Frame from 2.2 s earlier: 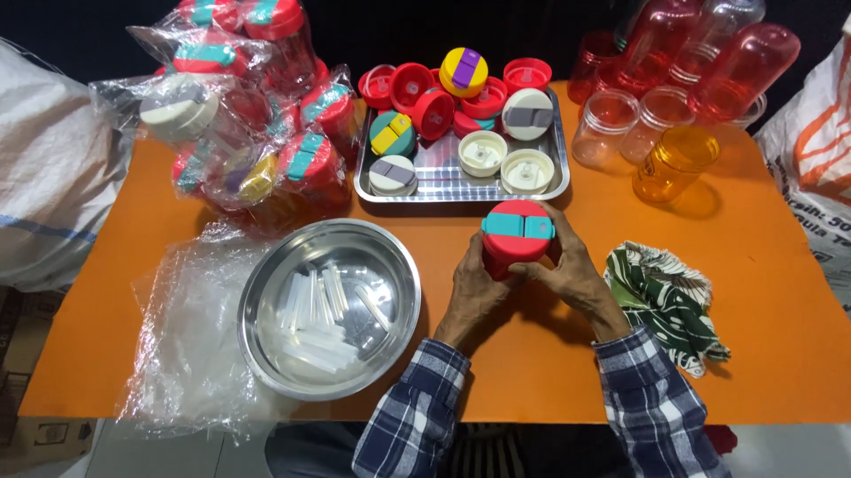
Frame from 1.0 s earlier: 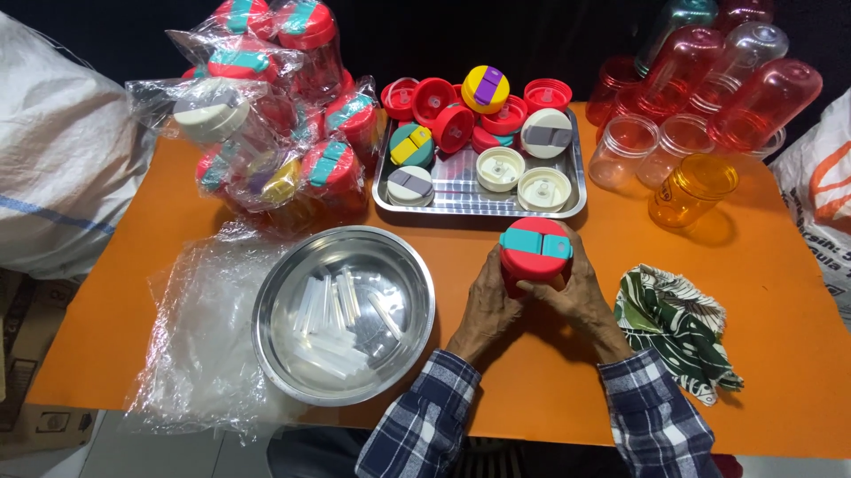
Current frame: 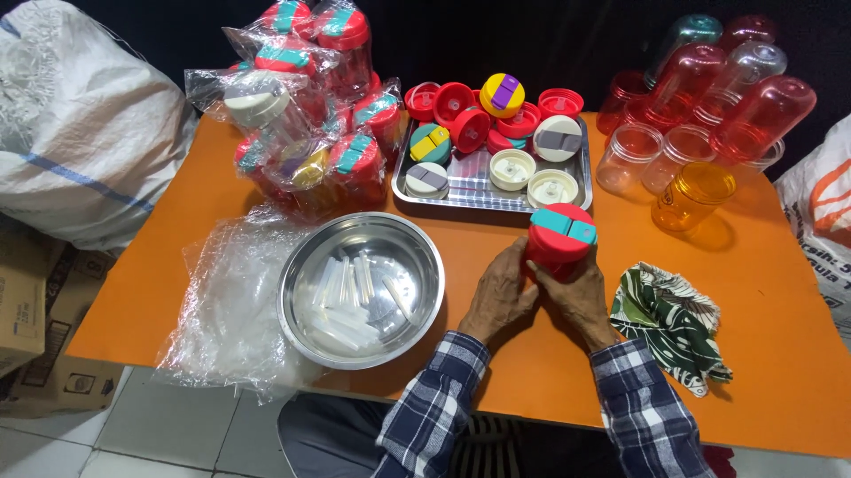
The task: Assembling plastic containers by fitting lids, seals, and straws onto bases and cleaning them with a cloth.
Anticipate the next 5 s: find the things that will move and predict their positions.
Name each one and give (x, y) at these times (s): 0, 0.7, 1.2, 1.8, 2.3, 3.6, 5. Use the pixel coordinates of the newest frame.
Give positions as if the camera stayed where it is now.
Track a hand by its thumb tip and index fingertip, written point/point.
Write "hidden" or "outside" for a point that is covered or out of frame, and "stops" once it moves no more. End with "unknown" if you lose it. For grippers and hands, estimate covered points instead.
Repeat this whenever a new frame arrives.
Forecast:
red container with red and teal lid: (558, 242) (598, 243) (592, 239) stops
clear plastic bag: hidden hidden hidden (247, 289) (237, 280) (337, 217) (473, 252)
left hand: (541, 285)/(529, 234) (557, 289)/(554, 268) (448, 348)/(443, 338) (260, 285)/(235, 271) (219, 265)/(219, 253) (254, 214)/(264, 213) (513, 324)/(507, 290)
right hand: (530, 271)/(573, 227) (542, 277)/(601, 249) (472, 318)/(478, 292) (250, 301)/(261, 289) (254, 298)/(269, 282) (400, 204)/(397, 187) (524, 281)/(532, 284)

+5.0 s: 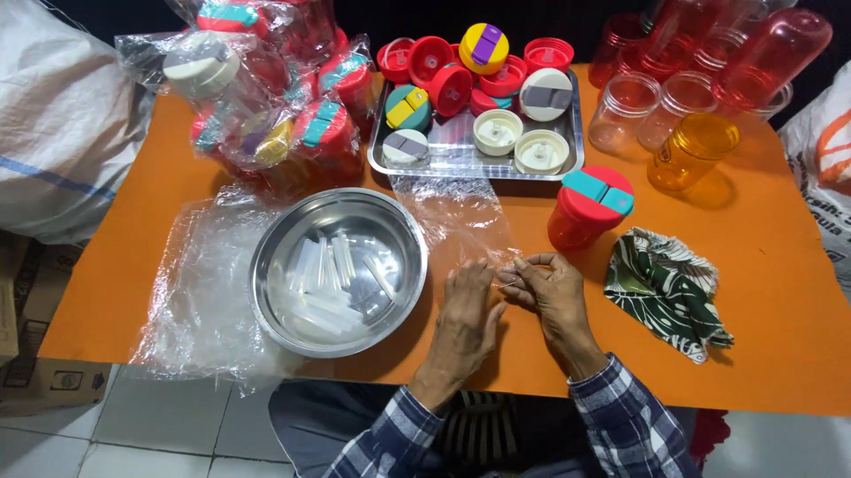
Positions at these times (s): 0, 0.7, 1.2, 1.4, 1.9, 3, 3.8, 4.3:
clear plastic bag: (459, 228) (476, 239) (472, 240) (467, 247) (489, 264) (497, 277) (498, 301) (490, 295)
left hand: (505, 304)/(497, 268) (480, 307)/(490, 289) (498, 308)/(486, 285) (507, 312)/(484, 275) (449, 304)/(454, 285) (475, 254)/(474, 245) (469, 241)/(469, 239) (466, 229)/(465, 231)
right hand: (515, 256)/(525, 259) (519, 273)/(524, 275) (512, 281)/(518, 284) (502, 289)/(503, 289) (572, 245)/(504, 259) (532, 297)/(509, 269) (530, 259)/(518, 263) (530, 275)/(524, 276)

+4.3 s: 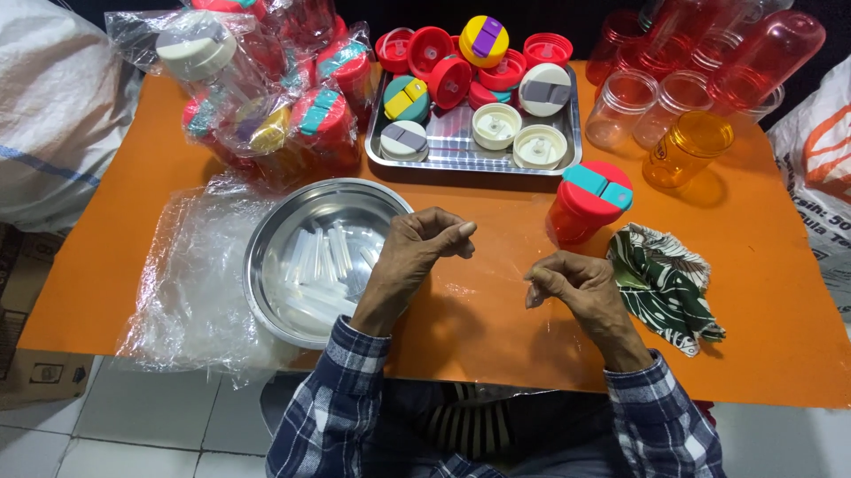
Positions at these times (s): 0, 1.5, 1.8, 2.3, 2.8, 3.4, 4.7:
clear plastic bag: (495, 292) (494, 273) (489, 273) (510, 281) (509, 288) (510, 279) (494, 279)
left hand: (473, 227)/(471, 228) (478, 276)/(482, 260) (466, 270)/(476, 253) (478, 274)/(478, 259) (512, 256)/(511, 221) (494, 285)/(497, 273) (495, 282)/(497, 285)
right hand: (534, 273)/(526, 274) (520, 228)/(531, 196) (538, 218)/(529, 215) (539, 228)/(527, 224) (527, 227)/(510, 226) (536, 194)/(517, 190) (503, 249)/(487, 238)

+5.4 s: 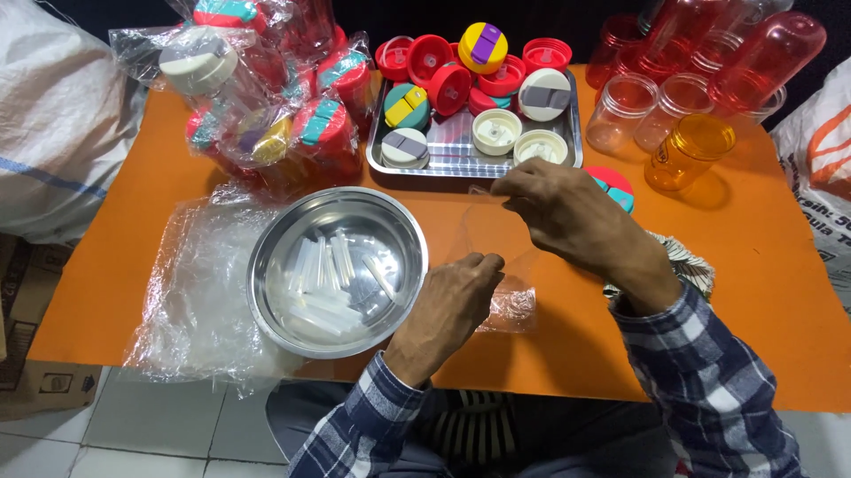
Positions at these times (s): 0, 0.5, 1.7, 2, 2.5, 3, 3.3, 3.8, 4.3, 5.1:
red container with red and teal lid: (604, 195) (604, 195) (601, 201) (623, 178) (578, 166) (546, 180) (542, 194) (531, 200) (540, 202) (507, 238)
clear plastic bag: (495, 262) (500, 267) (499, 257) (498, 258) (505, 267) (515, 265) (519, 273) (509, 274) (515, 287) (499, 277)
left hand: (485, 278)/(494, 279) (489, 276)/(497, 279) (496, 250)/(488, 248) (496, 252)/(490, 249) (506, 250)/(495, 252) (506, 252)/(506, 253) (510, 246)/(510, 250) (508, 246)/(475, 208) (525, 265)/(460, 175) (531, 268)/(457, 175)
right hand: (516, 204)/(491, 195) (499, 237)/(503, 234) (570, 223)/(597, 156) (590, 200)/(618, 129) (516, 202)/(539, 98) (506, 207)/(534, 118) (503, 220)/(526, 132) (503, 228)/(522, 142) (510, 237)/(521, 135) (523, 263)/(506, 160)

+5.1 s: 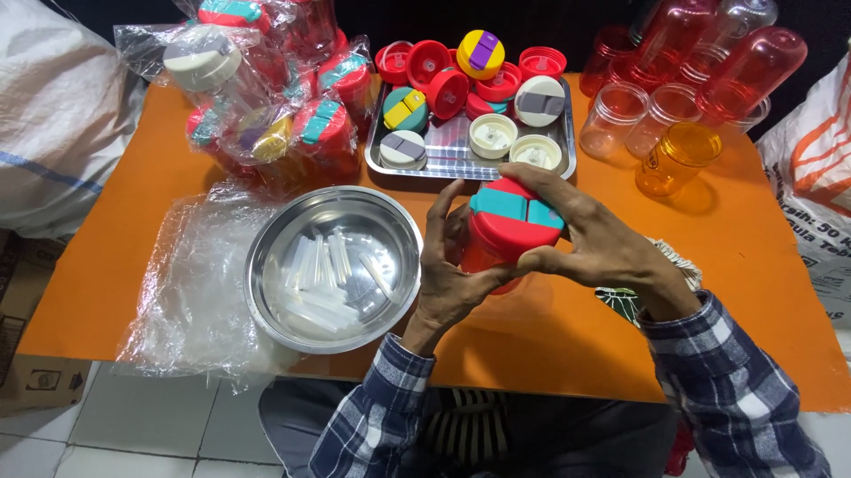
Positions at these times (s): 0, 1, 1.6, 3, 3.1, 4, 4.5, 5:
red container with red and teal lid: (509, 232) (535, 225) (522, 234) (501, 245) stops
clear plastic bag: (495, 279) (520, 268) (510, 265) (501, 263) stops
left hand: (526, 271)/(455, 179) (537, 301)/(510, 209) (525, 283)/(490, 184) (524, 275)/(486, 229) (517, 272)/(479, 226) (527, 283)/(484, 234) (524, 278)/(484, 231) (511, 276)/(458, 202)
right hand: (518, 265)/(503, 166) (516, 247)/(528, 161) (503, 253)/(506, 165) (538, 205)/(514, 195) (537, 229)/(526, 229) (543, 229)/(539, 235) (548, 208)/(548, 209) (534, 240)/(532, 250)

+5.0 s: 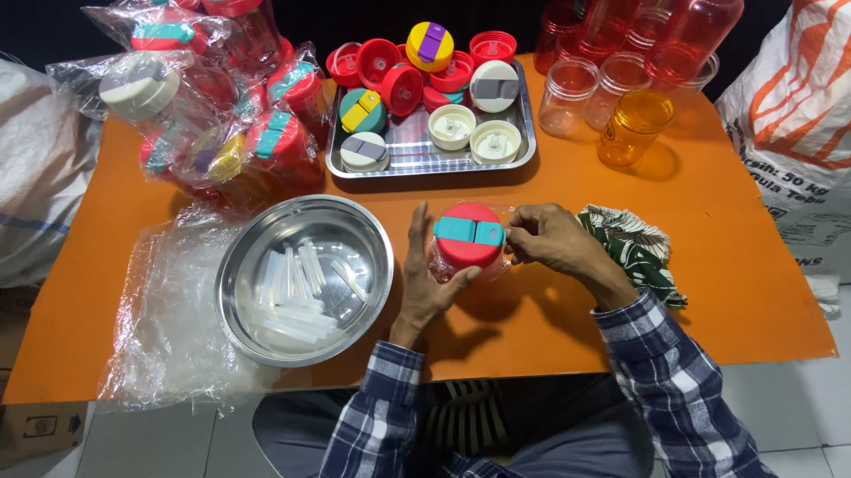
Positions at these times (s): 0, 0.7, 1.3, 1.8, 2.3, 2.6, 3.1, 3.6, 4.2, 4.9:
left hand: (482, 270)/(421, 202) (494, 262)/(492, 242) (495, 258)/(494, 241) (494, 258)/(495, 239) (493, 258)/(493, 236) (432, 241)/(437, 219) (438, 241)/(431, 234) (419, 246)/(424, 243) (436, 233)/(440, 232) (440, 223)/(441, 226)
right hand: (502, 230)/(503, 240) (507, 230)/(516, 244) (510, 232)/(512, 245) (511, 244)/(510, 257) (508, 234)/(511, 247) (472, 272)/(502, 193) (466, 266)/(478, 198) (473, 267)/(478, 202) (458, 282)/(475, 204) (456, 269)/(473, 200)

